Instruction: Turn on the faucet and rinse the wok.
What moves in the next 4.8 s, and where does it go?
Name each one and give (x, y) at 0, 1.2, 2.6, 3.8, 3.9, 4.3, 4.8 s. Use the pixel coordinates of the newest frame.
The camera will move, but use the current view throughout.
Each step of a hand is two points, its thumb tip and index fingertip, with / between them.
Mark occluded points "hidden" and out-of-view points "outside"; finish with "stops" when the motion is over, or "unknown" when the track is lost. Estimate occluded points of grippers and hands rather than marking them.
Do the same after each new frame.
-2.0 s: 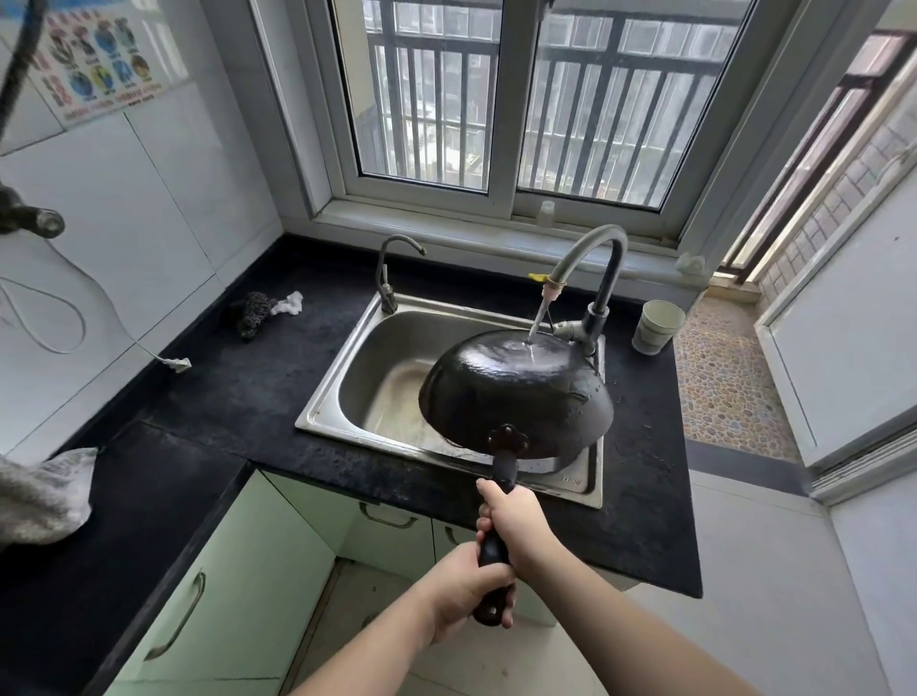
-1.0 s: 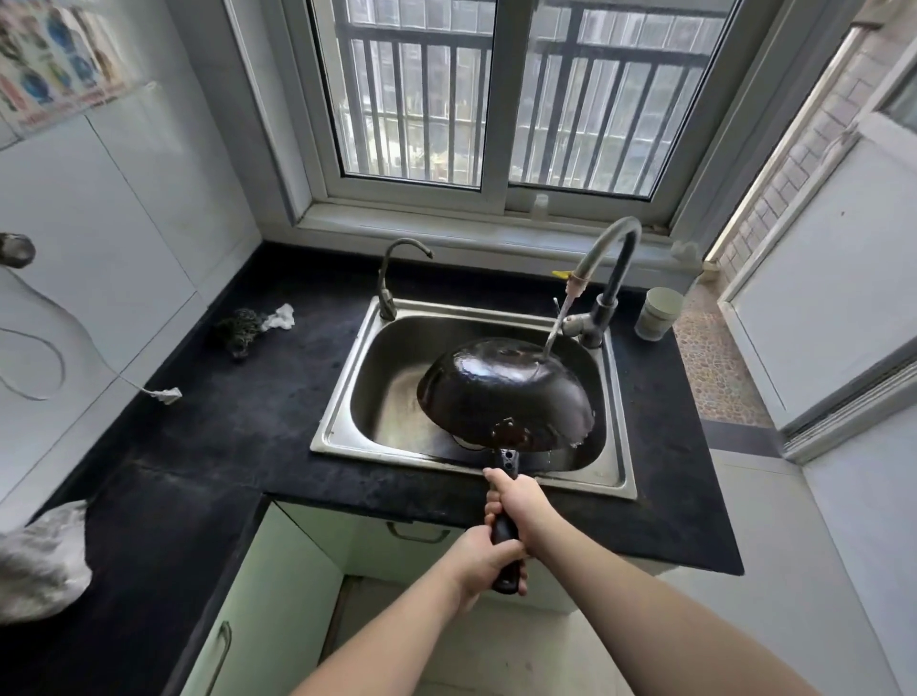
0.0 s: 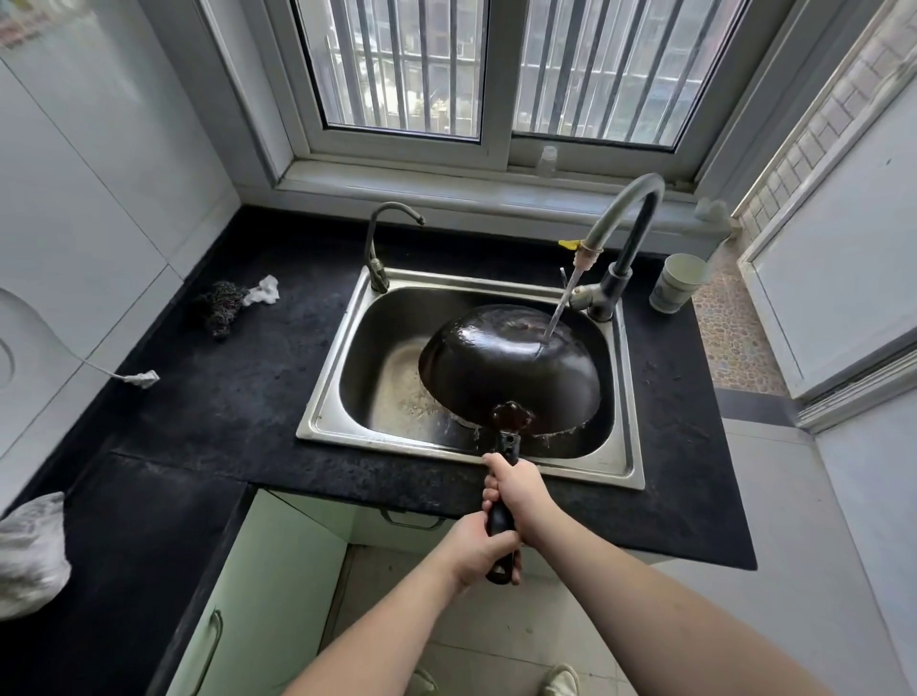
black wok with handle: (510, 372) (511, 387) (456, 342) (509, 384) (510, 384) (513, 389) (523, 385)
left hand: (514, 541)/(517, 546) (505, 547)/(507, 550) (378, 438)/(392, 398) (484, 546)/(464, 511) (485, 552)/(460, 514) (491, 561)/(469, 521) (525, 565)/(530, 579)
right hand: (483, 461)/(497, 470) (480, 468)/(490, 475) (394, 377)/(393, 398) (468, 471)/(487, 485) (467, 474)/(477, 489) (469, 475)/(486, 482) (487, 485)/(507, 492)

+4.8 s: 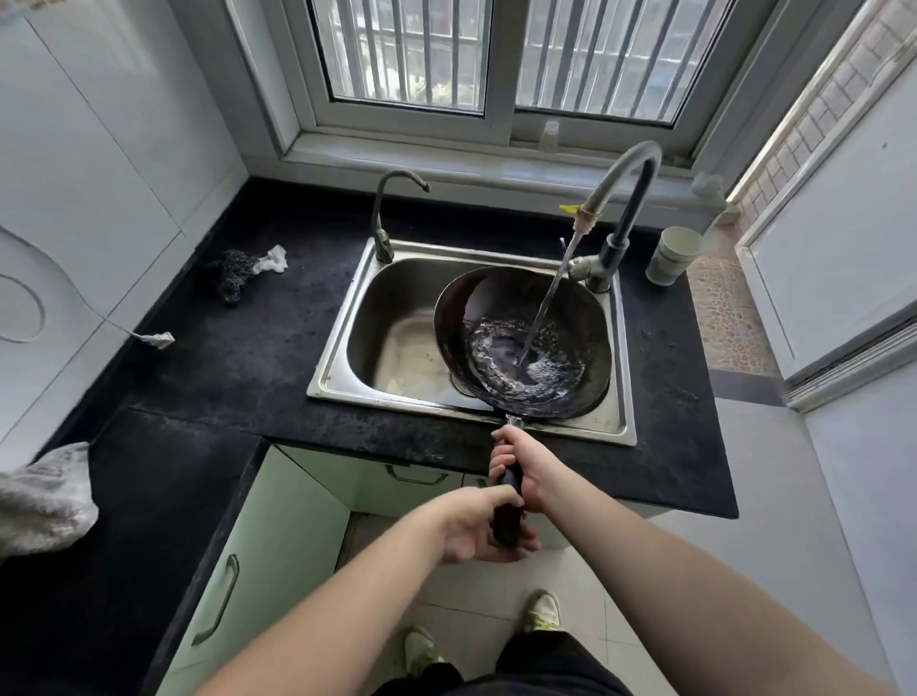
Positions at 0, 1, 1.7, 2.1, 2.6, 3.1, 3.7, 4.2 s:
black wok with handle: (523, 343) (523, 333) (529, 339) (518, 353) (506, 344) (513, 350) (536, 345) (549, 336)
left hand: (522, 505)/(527, 518) (563, 505)/(556, 501) (534, 473)/(540, 474) (518, 426)/(513, 425) (520, 492)/(520, 491) (527, 466)/(526, 468) (553, 451)/(551, 448) (559, 457)/(554, 453)
right hand: (488, 437)/(507, 442) (507, 440)/(516, 438) (491, 409)/(516, 414) (484, 401)/(492, 397) (488, 430)/(489, 441) (491, 418)/(495, 430) (516, 401)/(532, 434) (564, 230)/(561, 234)

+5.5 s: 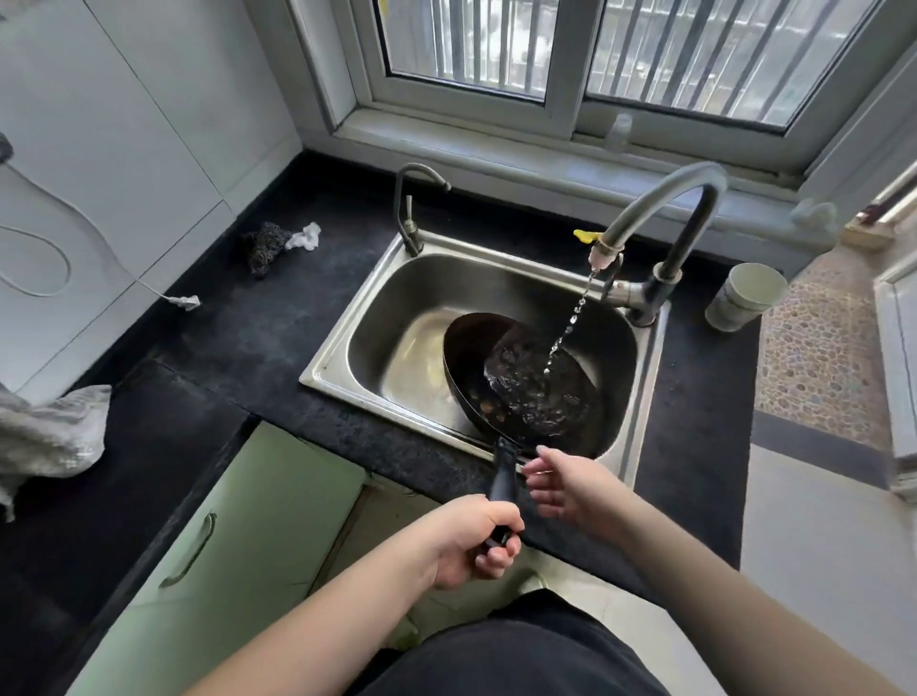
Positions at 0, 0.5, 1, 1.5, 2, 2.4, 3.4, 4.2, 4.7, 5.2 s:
black wok with handle: (521, 380) (510, 385) (501, 389) (501, 387) (499, 381) (491, 369) (419, 359) (419, 378) (473, 316) (493, 309)
left hand: (519, 528)/(507, 529) (500, 520)/(491, 527) (486, 503)/(476, 513) (492, 512)/(487, 518) (492, 530)/(492, 533) (481, 557)/(484, 560) (395, 563)/(403, 550) (389, 581)/(390, 593) (439, 565)/(443, 564) (424, 540)/(417, 529)
right hand: (537, 451)/(529, 475) (472, 450)/(458, 466) (463, 443)/(470, 449) (469, 439)/(480, 457) (469, 453)/(481, 464) (460, 462)/(470, 472) (385, 447)/(396, 468) (392, 453)/(413, 484) (416, 440)/(450, 469) (405, 421)/(425, 441)

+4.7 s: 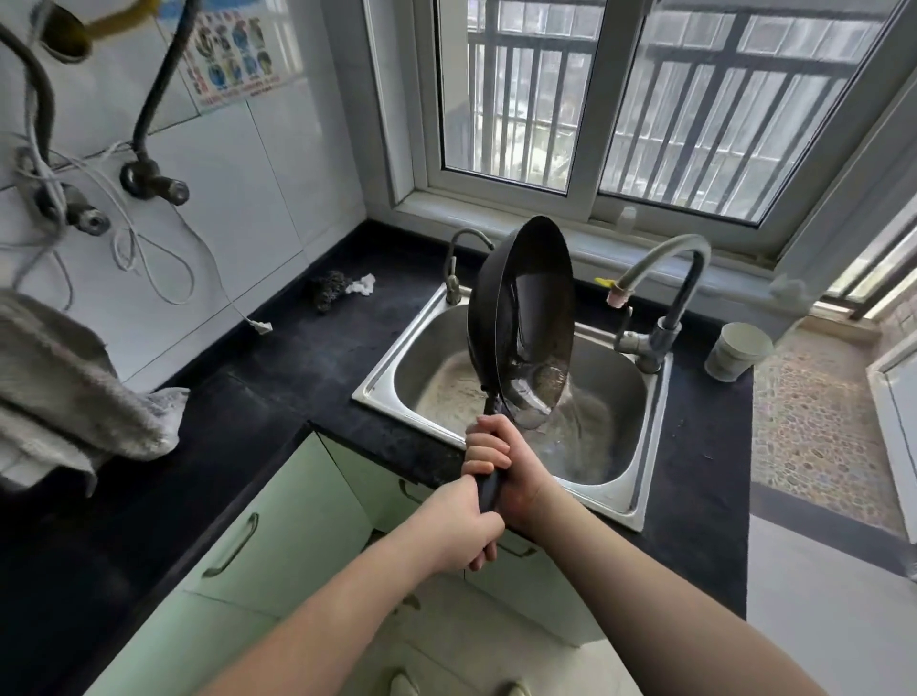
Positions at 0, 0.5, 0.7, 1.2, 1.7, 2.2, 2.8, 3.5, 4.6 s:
black wok with handle: (523, 323) (538, 320) (544, 341) (528, 286) (524, 253) (521, 319) (520, 315) (527, 343) (555, 266)
left hand: (487, 518)/(490, 520) (476, 497)/(469, 491) (476, 506)/(466, 493) (500, 527)/(500, 506) (499, 481)/(502, 485) (486, 496)/(481, 503) (499, 507)/(490, 514) (503, 524)/(491, 526) (503, 482)/(491, 498)
right hand: (470, 421)/(498, 441) (461, 408)/(478, 421) (463, 436)/(478, 438) (470, 427)/(482, 432) (462, 406)/(476, 419) (454, 434)/(464, 437) (463, 446)/(473, 449) (464, 463)/(480, 459) (467, 418)/(482, 417)

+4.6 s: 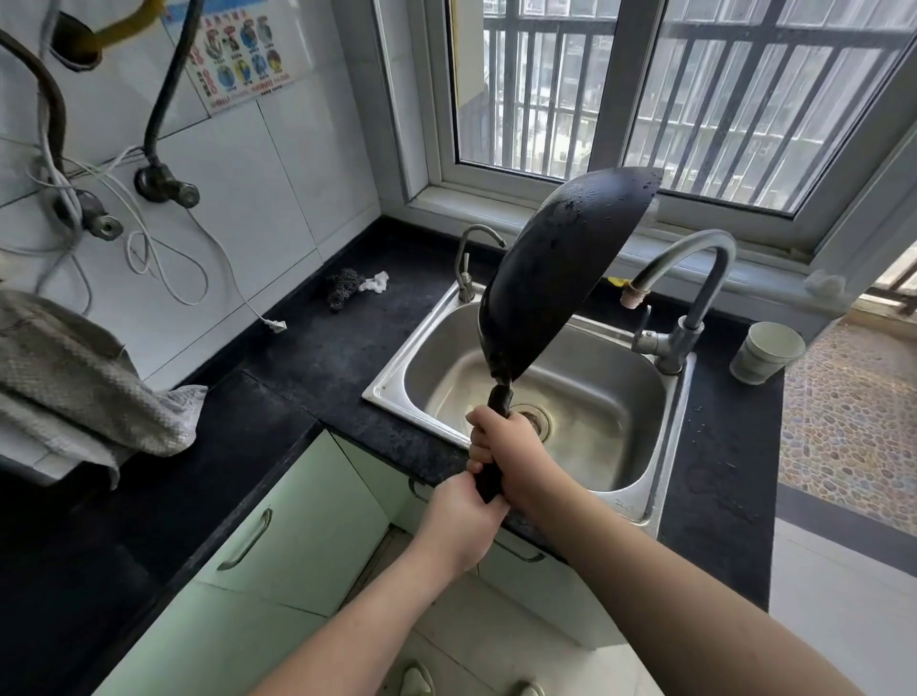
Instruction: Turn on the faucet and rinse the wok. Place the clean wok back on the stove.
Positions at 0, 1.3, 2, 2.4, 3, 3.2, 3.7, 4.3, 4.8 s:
black wok with handle: (562, 267) (604, 221) (591, 249) (557, 296) (360, 377) (229, 483) outside hidden hidden
left hand: (504, 491)/(492, 508) (528, 473)/(510, 493) (541, 490)/(524, 514) (514, 519)/(498, 530) (403, 658)/(362, 694) outside outside outside outside
right hand: (469, 424)/(484, 424) (491, 402)/(511, 404) (493, 412)/(507, 418) (473, 440)/(488, 450) (309, 560)/(336, 588) outside outside outside unknown

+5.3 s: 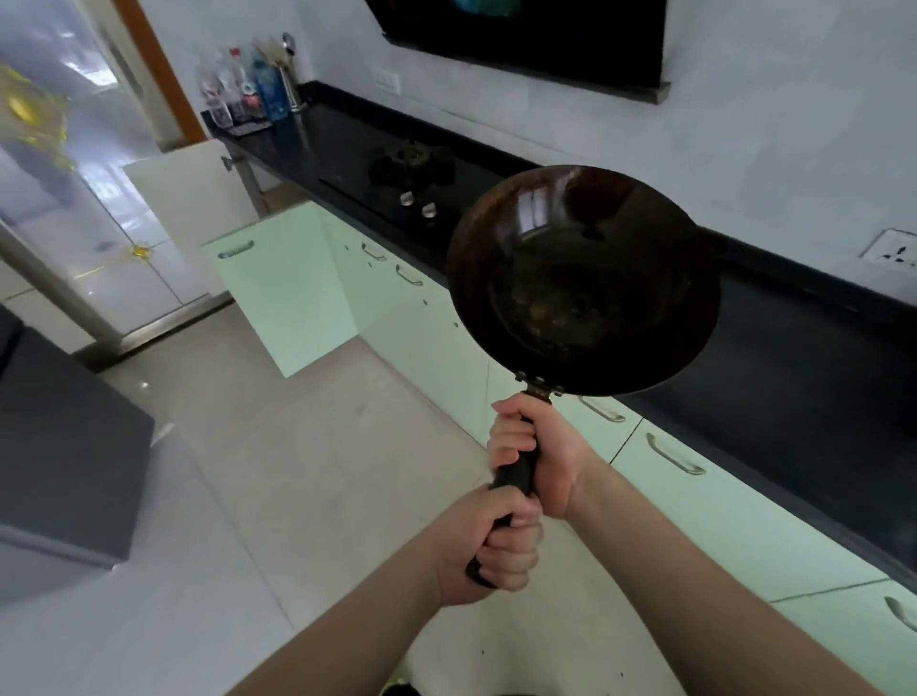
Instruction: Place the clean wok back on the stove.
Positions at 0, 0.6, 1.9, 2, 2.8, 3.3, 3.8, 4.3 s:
black wok with handle: (583, 280) (247, 216) (224, 175) (212, 171) (167, 130) (214, 93) (224, 89) (242, 82)
left hand: (539, 515)/(513, 518) (279, 414)/(247, 437) (237, 246)/(219, 254) (221, 238)/(203, 246) (166, 190)/(144, 192) (206, 145)/(188, 144) (202, 124)/(193, 133) (214, 122)/(200, 119)
right hand: (490, 409)/(529, 425) (249, 339)/(265, 359) (217, 238)/(234, 238) (207, 234)/(222, 233) (167, 186)/(173, 183) (202, 140)/(211, 141) (214, 133)/(219, 133) (230, 122)/(228, 120)

